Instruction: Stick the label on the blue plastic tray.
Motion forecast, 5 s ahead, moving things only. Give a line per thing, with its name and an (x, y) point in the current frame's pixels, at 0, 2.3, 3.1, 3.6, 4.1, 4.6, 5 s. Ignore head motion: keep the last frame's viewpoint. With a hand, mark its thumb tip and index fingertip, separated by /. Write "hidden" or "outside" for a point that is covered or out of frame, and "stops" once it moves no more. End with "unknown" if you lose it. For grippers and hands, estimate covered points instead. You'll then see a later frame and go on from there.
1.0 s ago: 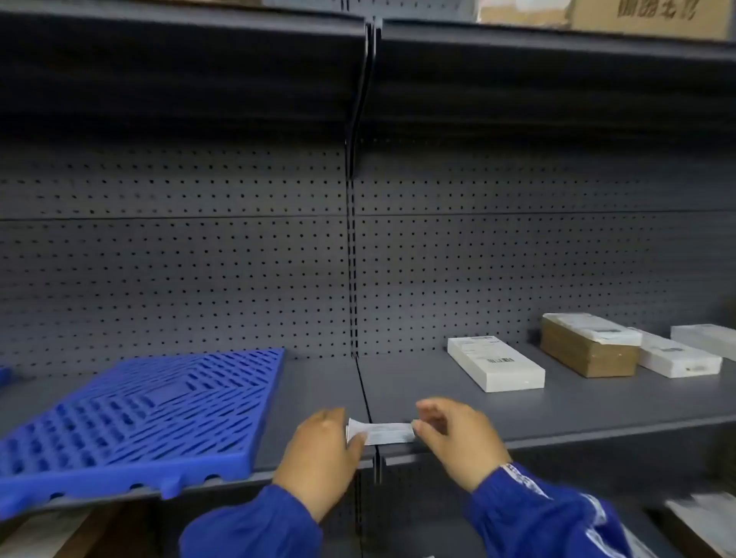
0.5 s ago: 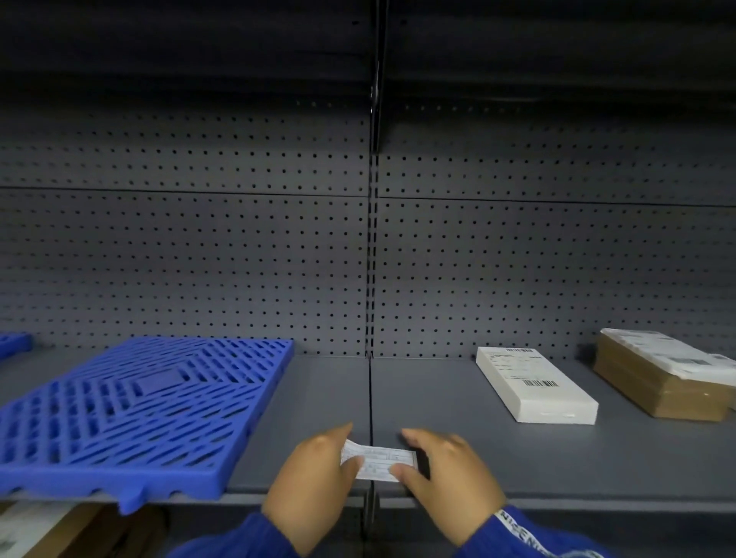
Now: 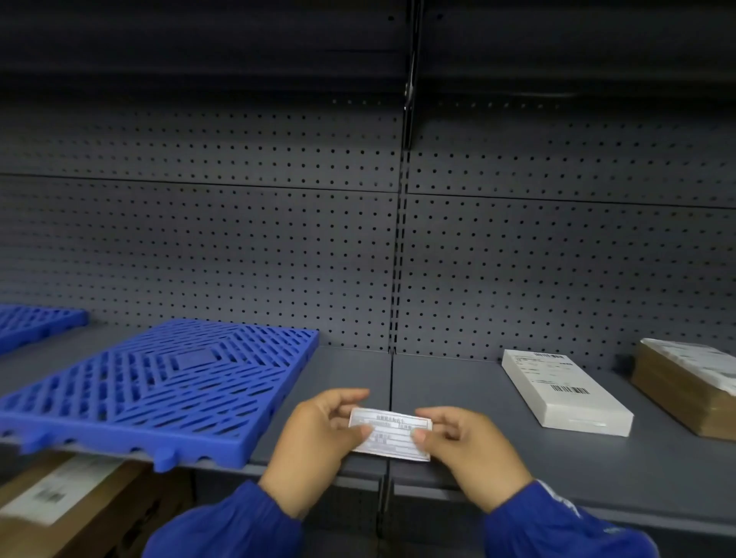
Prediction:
white paper label: (390, 434) hidden outside outside hidden hidden hidden
white paper label: (390, 434) hidden outside (141, 379) (191, 413) (188, 412) (183, 414)

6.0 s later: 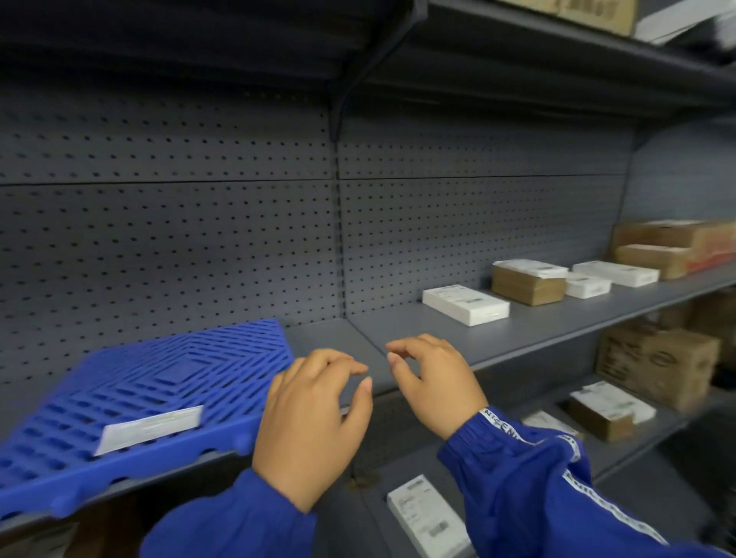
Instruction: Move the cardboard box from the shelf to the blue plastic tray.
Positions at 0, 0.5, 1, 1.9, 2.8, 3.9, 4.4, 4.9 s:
small brown box with shipping label: (529, 281) (529, 281) (529, 281) (529, 281) (586, 256) outside hidden hidden
small brown box with shipping label: (652, 260) (652, 260) (652, 260) (652, 260) (681, 230) (360, 371) outside outside
left hand: (366, 382)/(364, 383) (558, 309)/(532, 284) (605, 276)/(578, 256) (531, 283)/(498, 274) (607, 264)/(575, 245) outside unknown
right hand: (389, 349)/(381, 335) (593, 311)/(589, 275) (647, 275)/(648, 249) (662, 252)/(665, 236) (688, 242)/(672, 218) (388, 430)/(328, 312) outside unknown

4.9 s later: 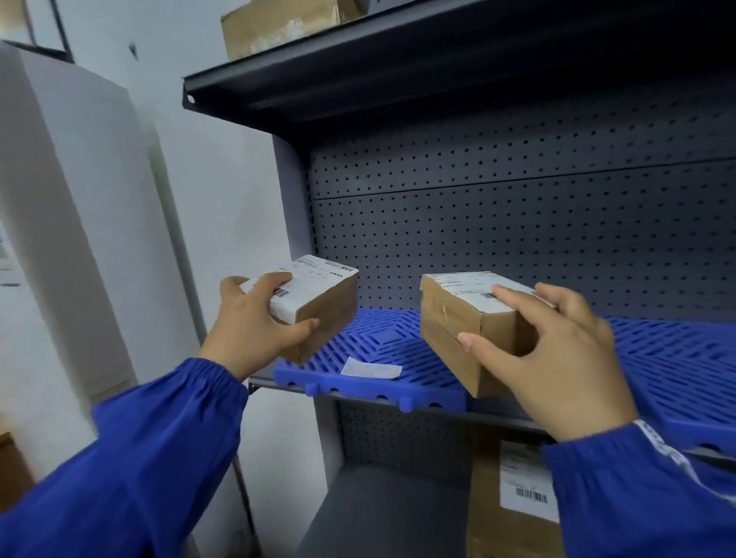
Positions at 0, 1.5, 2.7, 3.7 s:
small brown box with shipping label: (308, 304) (346, 300) hidden hidden
small brown box with shipping label: (476, 327) (419, 306) hidden hidden
left hand: (315, 317)/(290, 270) (342, 299)/(331, 287) (566, 346)/(564, 319) unknown
right hand: (461, 331)/(488, 274) (418, 309)/(427, 287) outside unknown

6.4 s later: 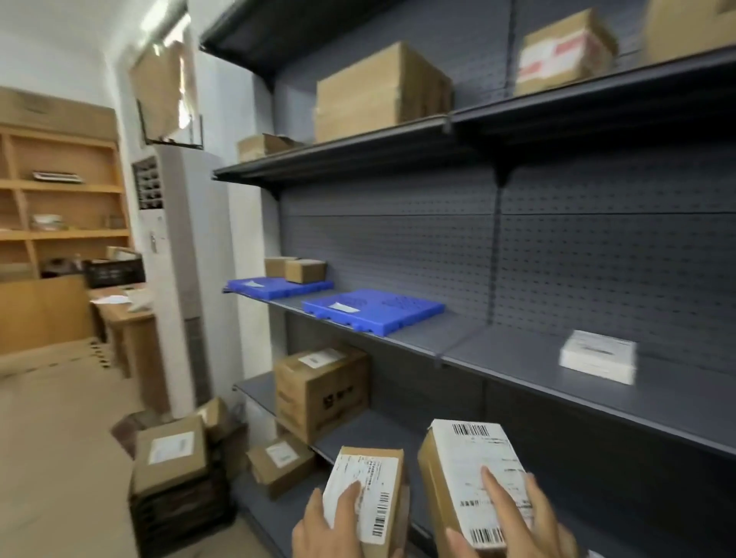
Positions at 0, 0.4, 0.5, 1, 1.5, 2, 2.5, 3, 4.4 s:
small brown box with shipping label: (366, 497) (208, 389) (198, 357) (198, 271) (248, 244) (273, 247) (274, 247) (251, 238) hidden
small brown box with shipping label: (474, 483) (265, 373) (252, 345) (239, 276) (261, 244) (286, 247) (289, 248) (259, 236) hidden
left hand: (380, 545)/(347, 488) (212, 397)/(196, 355) (200, 366)/(185, 331) (193, 267)/(186, 249) (243, 242)/(247, 230) (270, 246)/(275, 237) (266, 244)/(282, 236) (260, 223)/(264, 221) (422, 122)/(434, 74)
right hand: (409, 488)/(445, 437) (232, 373)/(277, 331) (228, 349)/(267, 315) (228, 273)/(251, 256) (256, 239)/(279, 231) (284, 244)/(299, 237) (288, 246)/(303, 237) (261, 222)/(275, 219) (433, 115)/(462, 43)

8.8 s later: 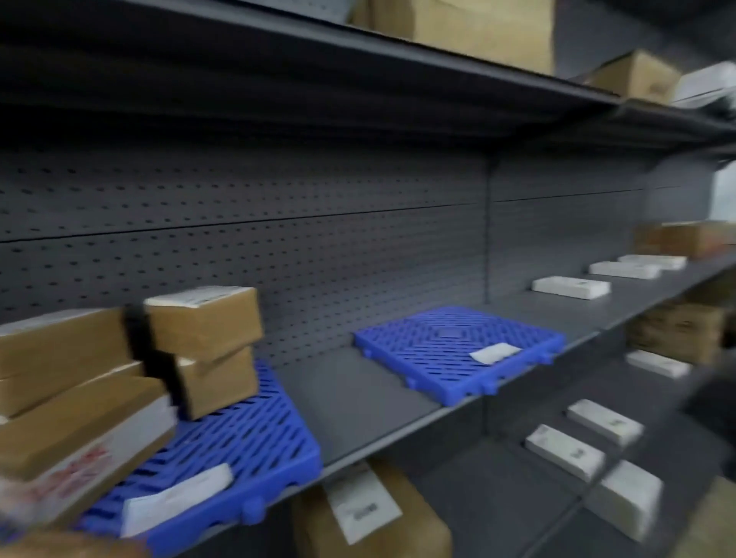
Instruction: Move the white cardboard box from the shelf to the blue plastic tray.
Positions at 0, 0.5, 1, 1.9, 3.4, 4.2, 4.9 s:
flat white box with barcode: (570, 286) (570, 286) (570, 286) (570, 286) (630, 268) (541, 307) (412, 323)
flat white box with barcode: (624, 270) (624, 270) (624, 270) (624, 270) (660, 247) (588, 276) (470, 305)

